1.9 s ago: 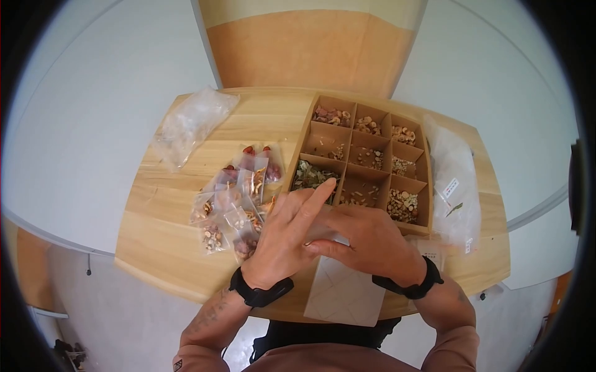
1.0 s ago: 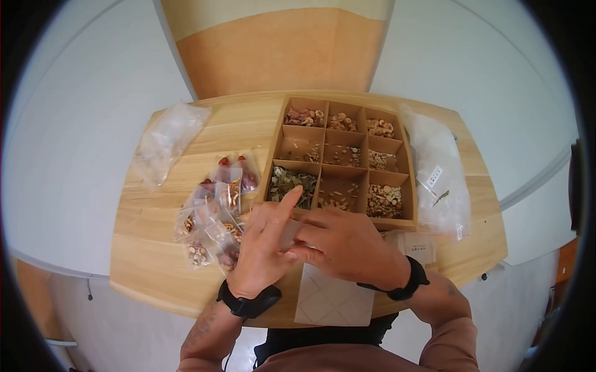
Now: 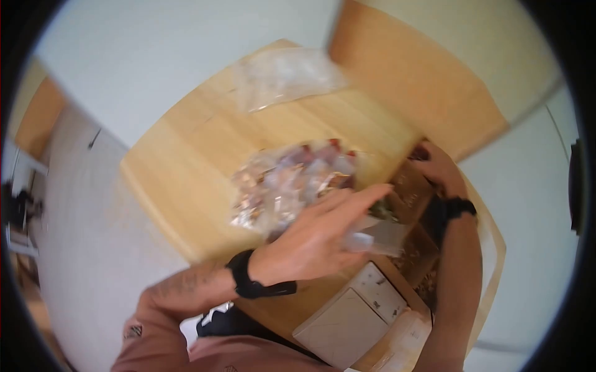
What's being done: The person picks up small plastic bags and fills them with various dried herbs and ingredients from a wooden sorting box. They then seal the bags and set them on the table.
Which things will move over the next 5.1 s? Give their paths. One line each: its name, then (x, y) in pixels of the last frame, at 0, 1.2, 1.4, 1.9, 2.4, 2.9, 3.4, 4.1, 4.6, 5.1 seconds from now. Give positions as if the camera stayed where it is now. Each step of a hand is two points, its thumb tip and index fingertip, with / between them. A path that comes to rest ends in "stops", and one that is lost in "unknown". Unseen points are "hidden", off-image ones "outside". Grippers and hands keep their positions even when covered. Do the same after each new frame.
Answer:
small clear plastic bag with label: (375, 238) (404, 228) (399, 232) (398, 236) (398, 234) (399, 231) (405, 231) (403, 239) stops
handful of reddish-brown dried herbs: hidden (430, 149) (435, 149) (451, 156) (453, 150) (458, 158) (488, 205) (457, 245) stops
left hand: (359, 248)/(385, 183) (396, 247)/(414, 188) (391, 249)/(413, 194) (390, 249)/(412, 198) (390, 250)/(413, 201) (394, 249)/(415, 197) (391, 246)/(417, 195) (390, 247)/(422, 198) stops
right hand: (406, 162)/(405, 147) (422, 155)/(422, 149) (425, 145)/(425, 146) (463, 137)/(453, 140) (466, 138)/(455, 137) (470, 146)/(464, 144) (506, 187)/(497, 188) (488, 227)/(472, 229) stops

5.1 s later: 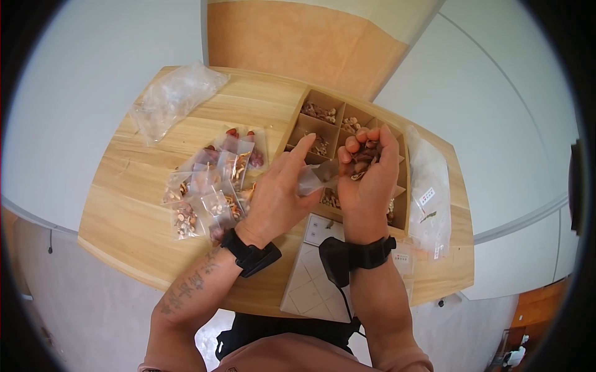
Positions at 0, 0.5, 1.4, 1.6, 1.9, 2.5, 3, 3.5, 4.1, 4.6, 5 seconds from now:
handful of reddish-brown dried herbs: (364, 156) (363, 154) (364, 149) (364, 150) (361, 153) (359, 156) (315, 176) (312, 174) hidden hidden hidden
left hand: (314, 188)/(311, 134) (313, 186)/(307, 133) (312, 185)/(305, 132) (313, 185)/(305, 131) (316, 186)/(305, 132) (317, 185)/(304, 132) (317, 188)/(303, 132) (314, 184)/(301, 130) (314, 191)/(305, 132) (316, 190)/(301, 130) (319, 195)/(298, 130)
right hand: (387, 127)/(372, 137) (385, 127)/(371, 138) (384, 127)/(367, 137) (385, 129)/(367, 137) (387, 130)/(367, 137) (387, 132)/(366, 136) (385, 133)/(362, 131) (369, 132)/(350, 113) (328, 159)/(321, 165) (322, 150)/(318, 147) (314, 144)/(308, 134)

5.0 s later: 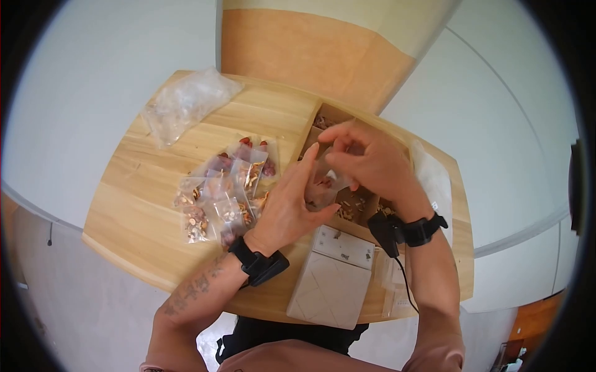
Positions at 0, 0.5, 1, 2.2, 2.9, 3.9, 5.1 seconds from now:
small clear plastic bag with label: (325, 182) (324, 177) (332, 177) (288, 170) (263, 180) (266, 176) (266, 176)
left hand: (330, 206)/(314, 143) (334, 207)/(312, 141) (331, 208)/(312, 143) (246, 181)/(241, 134) (266, 198)/(269, 180) (225, 176)/(221, 154) (263, 208)/(264, 196)
right hand: (330, 158)/(324, 148) (335, 151)/(326, 138) (344, 146)/(339, 137) (305, 145)/(296, 134) (284, 166)/(277, 159) (432, 274)/(432, 267) (405, 275)/(408, 268)

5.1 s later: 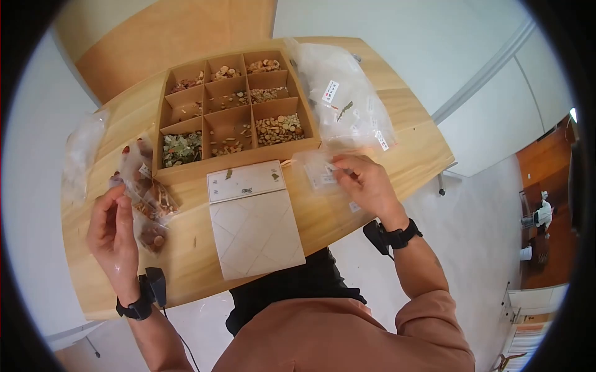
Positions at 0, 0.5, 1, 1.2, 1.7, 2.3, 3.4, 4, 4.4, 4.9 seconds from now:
small clear plastic bag with label: (319, 169) (345, 147) (308, 150) (299, 147) (269, 154) (238, 164) (234, 199) (230, 191) (235, 193) (237, 193)
left hand: (122, 199)/(121, 189) (168, 188)/(170, 174) (262, 174)/(261, 143) (264, 171)/(267, 150) (249, 177)/(255, 164) (236, 175)/(234, 179) (239, 217)/(239, 140) (225, 201)/(230, 132) (230, 202)/(237, 138) (240, 210)/(236, 132)
right hand: (339, 175)/(338, 164) (364, 141)/(362, 142) (339, 135)/(335, 132) (329, 137)/(324, 131) (297, 144)/(290, 130) (241, 191)/(242, 151) (250, 192)/(231, 173) (236, 182)/(236, 172) (231, 177)/(226, 168) (233, 182)/(240, 178)

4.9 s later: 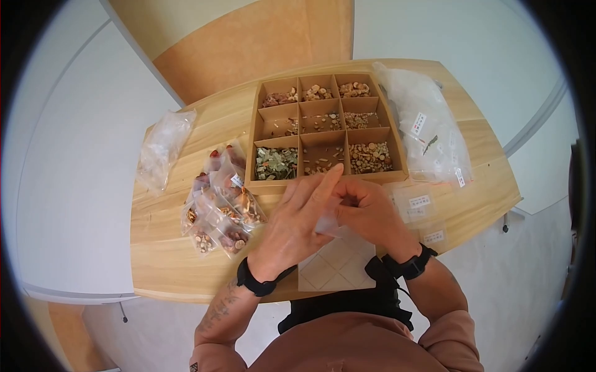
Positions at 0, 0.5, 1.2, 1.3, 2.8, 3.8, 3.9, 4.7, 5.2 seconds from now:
small clear plastic bag with label: (329, 217) (331, 212) (312, 194) (312, 193) (272, 166) stops
left hand: (329, 232)/(340, 165) (323, 217)/(338, 168) (310, 204)/(310, 153) (311, 202)/(311, 152) (282, 178)/(257, 148) (278, 173)/(250, 147) stops
right hand: (327, 206)/(333, 203) (323, 217)/(331, 201) (317, 203)/(319, 185) (316, 200)/(315, 181) (279, 166)/(277, 134) (269, 93)/(279, 94) (268, 94)/(276, 94) (269, 113)/(268, 105) (266, 98)/(268, 96)

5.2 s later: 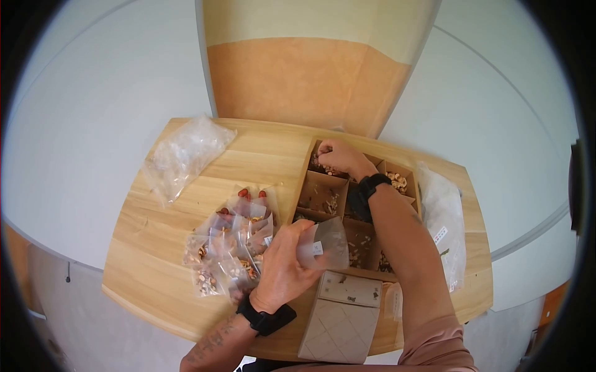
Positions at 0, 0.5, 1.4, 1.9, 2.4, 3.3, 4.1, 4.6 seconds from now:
small clear plastic bag with label: (324, 245) (323, 244) (322, 243) (321, 244) (320, 243) (322, 243) (334, 261) (336, 260)
handful of reddish-brown dried herbs: (321, 156) (337, 147) (345, 149) (349, 148) (351, 150) (391, 165) (385, 246) (385, 244)
left hand: (326, 256)/(310, 223) (326, 255)/(310, 224) (324, 255)/(310, 224) (322, 256)/(309, 223) (325, 256)/(310, 223) (321, 256)/(310, 224) (327, 269)/(334, 236) (329, 271)/(332, 235)
right hand: (319, 160)/(320, 157) (332, 132)/(330, 135) (347, 129)/(343, 135) (352, 131)/(349, 136) (355, 133)/(348, 139) (401, 139)/(387, 145) (411, 213)/(390, 219) (411, 215)/(393, 220)

